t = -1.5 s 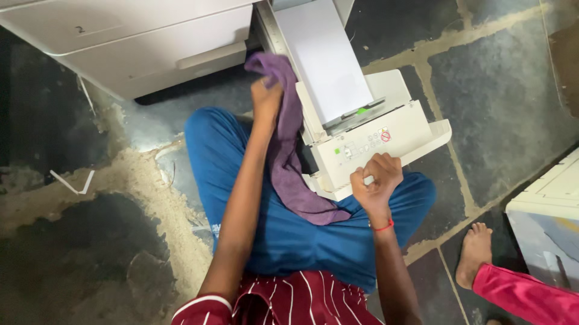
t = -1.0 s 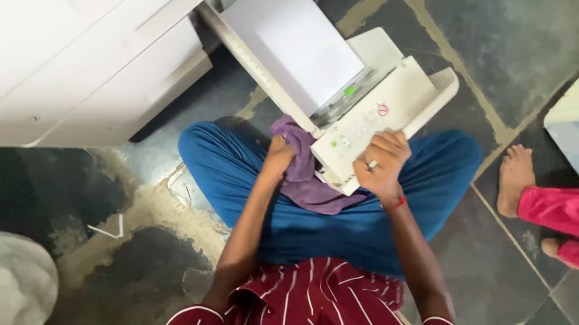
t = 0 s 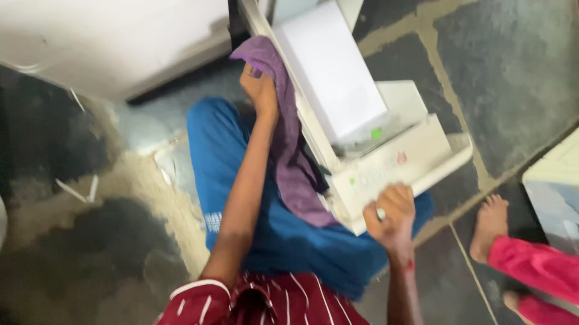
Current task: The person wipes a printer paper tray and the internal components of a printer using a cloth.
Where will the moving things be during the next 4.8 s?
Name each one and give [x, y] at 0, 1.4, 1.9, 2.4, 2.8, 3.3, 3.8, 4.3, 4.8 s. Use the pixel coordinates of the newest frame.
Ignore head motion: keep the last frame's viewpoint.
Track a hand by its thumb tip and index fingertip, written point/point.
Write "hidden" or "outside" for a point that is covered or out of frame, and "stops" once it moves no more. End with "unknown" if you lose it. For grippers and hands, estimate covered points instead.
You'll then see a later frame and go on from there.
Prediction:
purple cloth: [288, 135] [283, 119] [303, 173] [256, 179] [244, 188] [253, 184] [249, 174] [247, 178] [286, 181]
white printer tray loaded with paper: [357, 122] [361, 112] [357, 117] [356, 117] [357, 117] [341, 55] [307, 18] [343, 65] [373, 105]
left hand: [269, 71]/[267, 58] [254, 48]/[261, 51] [327, 197]/[329, 183] [254, 163]/[256, 164] [241, 157]/[251, 175] [210, 175]/[214, 186] [208, 162]/[216, 178] [207, 165]/[217, 180] [299, 181]/[294, 179]
right hand: [374, 203]/[383, 215] [379, 199]/[384, 205] [372, 204]/[382, 213] [374, 196]/[377, 207] [376, 192]/[382, 199] [341, 98]/[347, 98] [300, 13]/[303, 12] [354, 123]/[357, 123] [390, 178]/[391, 179]

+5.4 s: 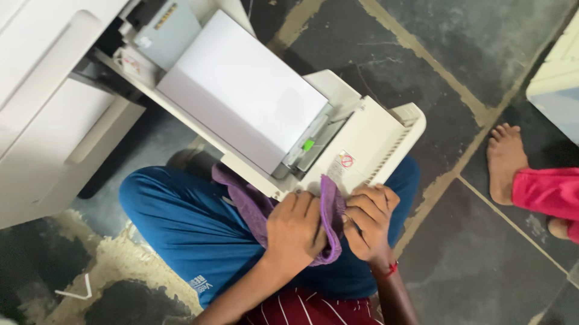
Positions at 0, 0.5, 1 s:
purple cloth: [282, 215] [272, 215] [218, 152]
left hand: [324, 226]/[318, 210] [320, 226]/[315, 210] [195, 138]/[193, 127]

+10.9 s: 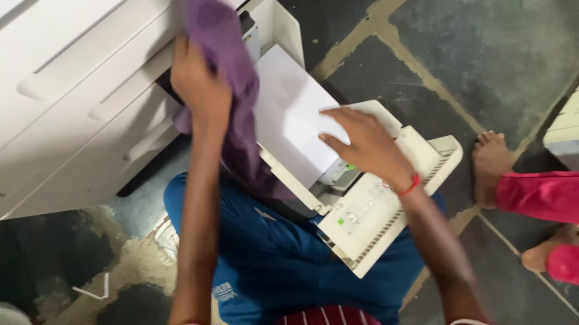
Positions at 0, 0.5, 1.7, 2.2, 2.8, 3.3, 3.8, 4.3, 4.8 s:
purple cloth: [237, 95] [214, 76] [219, 88] [260, 152] [285, 213] [293, 283] [439, 266] [441, 287] [410, 245]
left hand: [213, 58]/[198, 48] [269, 57]/[246, 15] [211, 78]/[203, 63] [262, 168]/[259, 149] [288, 248]/[290, 238] [294, 283]/[295, 267] [359, 276]/[335, 228] [354, 280]/[342, 238] [355, 260]/[323, 227]
right hand: [323, 136]/[323, 114] [338, 151]/[337, 138] [337, 152]/[335, 139] [335, 152]/[334, 140] [338, 151]/[338, 137] [336, 266]/[326, 239] [364, 243]/[365, 220] [382, 235]/[388, 214] [398, 230]/[409, 212]

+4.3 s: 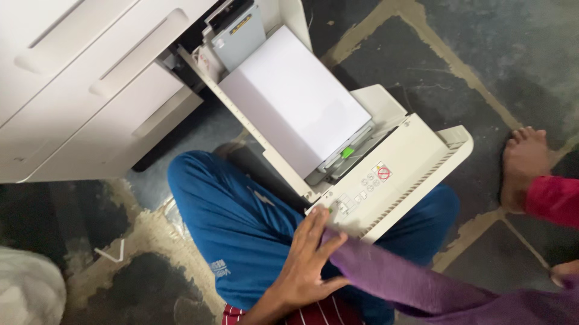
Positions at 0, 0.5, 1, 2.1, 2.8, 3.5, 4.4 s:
purple cloth: [443, 293] [416, 247] [414, 258] [399, 250] [349, 228] [356, 219] [390, 229]
white printer tray loaded with paper: [321, 131] [329, 133] [304, 111] [230, 29] stops
empty white printer tray: [122, 126] [122, 126] [122, 126] [115, 122] [125, 116] [162, 146] [184, 182]
left hand: [349, 274]/[339, 228] [354, 255]/[319, 214] [319, 216]/[255, 182] [131, 93]/[136, 87] [137, 86]/[142, 92] [227, 146]/[213, 144] [257, 181]/[243, 170]
right hand: [384, 232]/[393, 211] [404, 229]/[419, 212] [352, 236]/[360, 211] [335, 219]/[340, 196] [289, 231]/[283, 207] [312, 200]/[315, 177] [450, 220]/[428, 181]

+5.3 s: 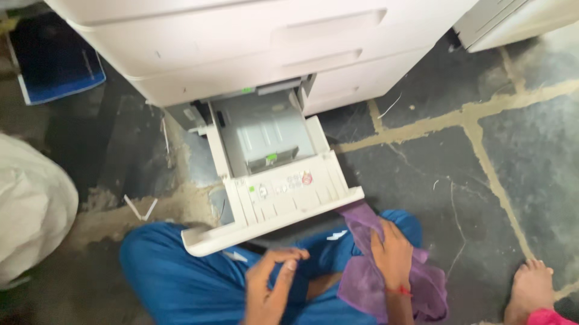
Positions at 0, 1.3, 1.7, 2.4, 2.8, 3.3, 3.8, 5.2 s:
purple cloth: [385, 271] [398, 260] [389, 268] [395, 264] [383, 257] [390, 272] [386, 250] [381, 239]
empty white printer tray: [271, 167] [271, 167] [271, 167] [289, 185] [289, 200] [271, 206] [291, 201] [293, 192]
left hand: [293, 259]/[298, 255] [279, 116]/[267, 80] [308, 157]/[287, 132] [324, 228]/[304, 215] [327, 251]/[305, 242] [323, 262]/[302, 255] [333, 264]/[311, 258] [133, 286]/[128, 280]
right hand: [374, 231]/[379, 217] [371, 218]/[375, 206] [376, 217]/[378, 200] [393, 209]/[391, 195] [408, 206]/[391, 200] [447, 240]/[422, 225] [423, 203]/[402, 196] [327, 238]/[334, 234]

